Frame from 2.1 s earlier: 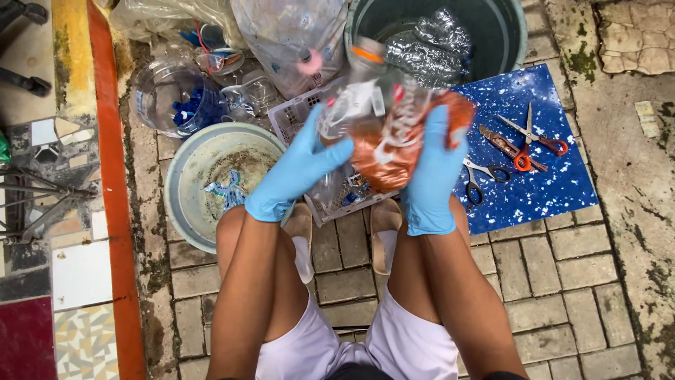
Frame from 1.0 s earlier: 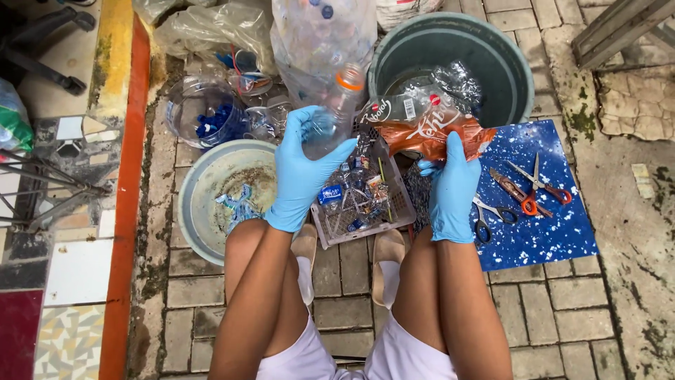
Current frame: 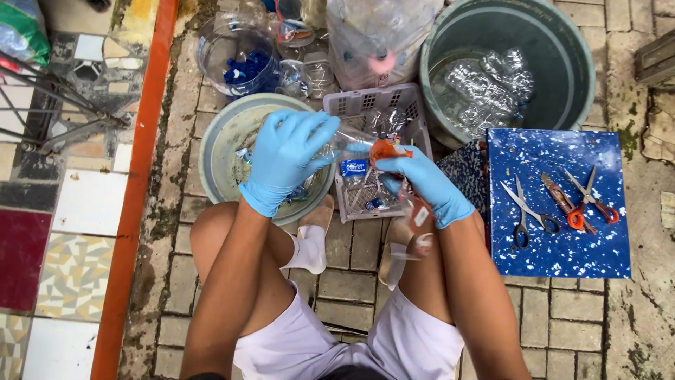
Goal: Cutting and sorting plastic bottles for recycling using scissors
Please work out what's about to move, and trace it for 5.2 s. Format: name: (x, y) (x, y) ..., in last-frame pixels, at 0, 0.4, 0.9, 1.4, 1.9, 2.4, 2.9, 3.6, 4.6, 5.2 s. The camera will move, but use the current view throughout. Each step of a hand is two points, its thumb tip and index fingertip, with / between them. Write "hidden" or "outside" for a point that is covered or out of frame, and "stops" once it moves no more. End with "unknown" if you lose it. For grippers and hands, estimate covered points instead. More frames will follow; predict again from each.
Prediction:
clear plastic bottle with orange neck ring: (329, 141) (282, 159) (274, 154) (263, 160) (184, 126) (192, 112) (226, 91) (465, 56) hidden hidden
orange and clear bottle label: (406, 195) (374, 212) (334, 224) (317, 214) (309, 168) (275, 156) (267, 159) stops
left hand: (329, 155)/(337, 121) (312, 160)/(316, 145) (300, 158)/(303, 151) (282, 172)/(287, 148) (209, 127)/(175, 114) (223, 115)/(190, 110) (257, 91)/(242, 93) (354, 78)/(352, 78) (372, 183)/(370, 192) (374, 166)/(349, 168)
right hand: (374, 165)/(367, 160) (333, 187)/(332, 193) (300, 206)/(288, 188) (304, 194)/(291, 195) (298, 150)/(295, 148) (271, 168)/(287, 156) (288, 144)/(274, 131) (452, 84)/(450, 82) (515, 97)/(495, 92) (519, 101)/(497, 101)

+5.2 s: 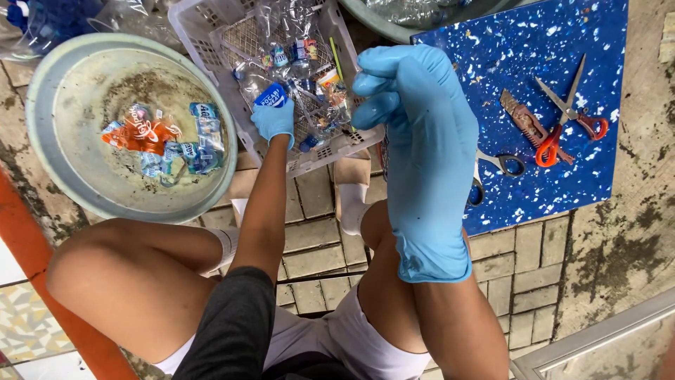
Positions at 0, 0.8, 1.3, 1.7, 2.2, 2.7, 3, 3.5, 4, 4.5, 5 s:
Pocari Sweat bottle with blue label: (268, 95) (312, 109) (293, 240) (249, 227) (160, 213) (145, 239) (153, 241) (76, 224) outside (74, 107) outside
orange-handled scissors: (567, 114) (567, 114) (567, 114) (567, 114) (565, 114) (568, 119) (594, 103) outside (268, 255) (256, 294) (265, 280)
left hand: (291, 96)/(261, 108) (325, 139)/(268, 57) (246, 257)/(306, 175) (281, 289)/(322, 201) (107, 241)/(217, 160) (1, 294)/(205, 146) (24, 269)/(215, 148) (80, 277)/(193, 154) outside (62, 160)/(73, 108) outside
right hand: (410, 67)/(369, 65) (316, 120)/(351, 72) (314, 250)/(315, 202) (637, 160)/(650, 134) (553, 172)/(587, 130) (566, 171)/(589, 137) (595, 166)/(613, 137) outside/(661, 326) (246, 365)/(233, 319) outside outside

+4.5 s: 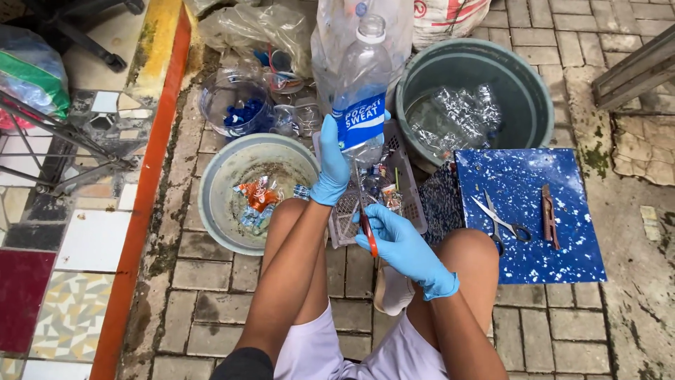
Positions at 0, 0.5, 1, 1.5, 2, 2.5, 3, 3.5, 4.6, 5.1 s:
Pocari Sweat bottle with blue label: (362, 100) (352, 98) (350, 98) (355, 109) (366, 108) (359, 105) (356, 115) (354, 112) (417, 169) (426, 188)
orange-handled scissors: (365, 217) (373, 209) (368, 213) (373, 209) (379, 206) (382, 204) (391, 208) (394, 213) (485, 189) (490, 173)
left hand: (342, 116)/(348, 107) (332, 101)/(337, 87) (323, 97)/(345, 95) (327, 100)/(338, 94) (341, 107)/(353, 96) (334, 118)/(344, 95) (338, 130)/(350, 110) (331, 126)/(353, 104) (419, 151)/(426, 179) (435, 213)/(443, 194)
right hand: (352, 234)/(358, 226) (368, 233)/(365, 227) (361, 234)/(354, 226) (369, 233)/(364, 236) (373, 230)/(367, 225) (381, 226)/(376, 226) (394, 231)/(379, 232) (399, 237)/(384, 235) (444, 196)/(465, 164) (464, 167)/(469, 155)

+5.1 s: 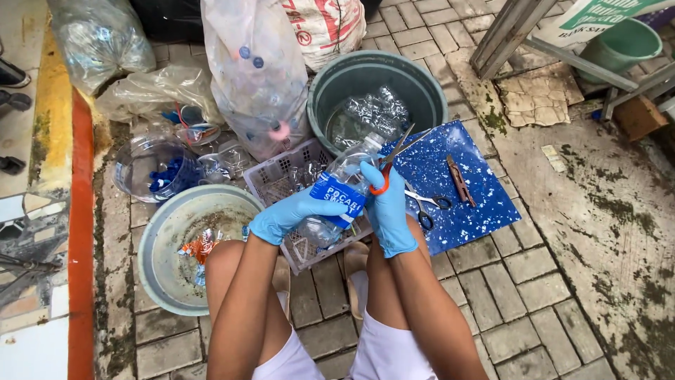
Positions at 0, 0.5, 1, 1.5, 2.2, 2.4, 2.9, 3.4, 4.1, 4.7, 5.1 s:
Pocari Sweat bottle with blue label: (340, 191) (352, 169) (318, 134) (284, 122) (288, 119) (289, 118) (288, 118) (286, 120) (287, 122) stops
orange-handled scissors: (389, 160) (399, 157) (398, 158) (334, 208) (327, 212) (328, 212) (330, 215) (331, 216) (334, 213) stops
left hand: (350, 210)/(355, 191) (364, 206)/(338, 150) (338, 164)/(317, 140) (285, 133)/(288, 119) (305, 154)/(282, 125) (306, 151)/(282, 124) (304, 147)/(279, 120) (310, 157)/(281, 121) (311, 160)/(280, 127) (311, 158)/(288, 126) (311, 162)/(289, 128)
right hand: (365, 163)/(369, 151) (367, 146)/(383, 148) (376, 161)/(369, 154) (326, 241)/(316, 230) (317, 248)/(316, 235) (320, 251)/(315, 236) (319, 250)/(314, 232) (316, 249)/(316, 231) (322, 243)/(318, 228) (314, 241)/(316, 223) (310, 239)/(318, 226)

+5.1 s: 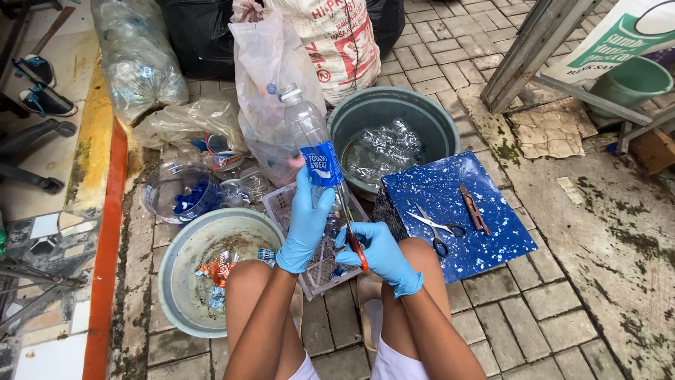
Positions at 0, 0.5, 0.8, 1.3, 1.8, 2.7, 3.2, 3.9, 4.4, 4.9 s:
Pocari Sweat bottle with blue label: (315, 151) (314, 151) (309, 150) (317, 152) (316, 153) (322, 154) (314, 156) (319, 158) (310, 164) (312, 165)
left hand: (332, 186)/(312, 155) (329, 184)/(310, 153) (326, 182)/(304, 157) (333, 180)/(313, 152) (330, 182)/(311, 155) (337, 185)/(315, 152) (335, 191)/(311, 159) (336, 198)/(313, 159) (329, 203)/(302, 160) (326, 202)/(301, 159)
right hand: (329, 258)/(336, 246) (329, 254)/(339, 249) (329, 252)/(341, 252) (329, 255)/(338, 253) (330, 255)/(340, 253) (327, 260)/(338, 255) (327, 254)/(337, 254) (332, 259)/(338, 255) (332, 265)/(342, 263) (333, 266)/(340, 263)

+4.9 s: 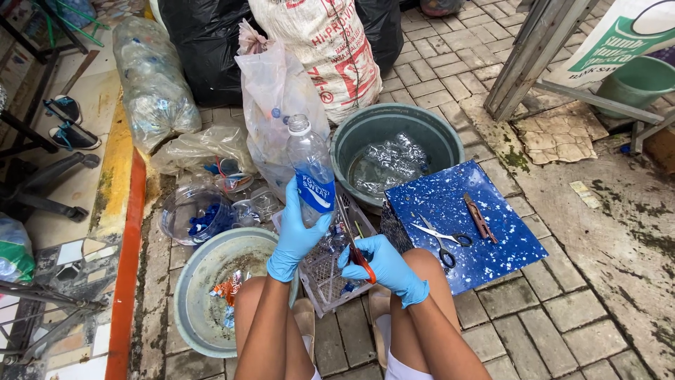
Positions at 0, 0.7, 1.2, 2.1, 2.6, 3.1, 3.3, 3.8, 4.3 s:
Pocari Sweat bottle with blue label: (312, 179) (317, 174) (321, 176) (329, 182) (335, 179) (332, 187) (328, 187) (327, 181) (312, 168)
orange-handled scissors: (353, 249) (358, 247) (358, 246) (360, 248) (363, 243) (364, 246) (363, 244) (387, 222) (466, 223)
left hand: (327, 215)/(302, 175) (332, 207)/(305, 175) (337, 207)/(310, 172) (342, 217)/(320, 181) (350, 215)/(329, 180) (350, 224)/(324, 179) (349, 222)/(322, 176) (344, 214)/(323, 178) (333, 195)/(311, 176)
right hand: (333, 276)/(341, 272) (339, 273)/(347, 271) (336, 269)/(349, 270) (339, 270)/(349, 272) (345, 269)/(352, 269) (342, 269)/(352, 270) (342, 268)/(352, 268) (356, 238)/(363, 233) (475, 240)/(484, 229)

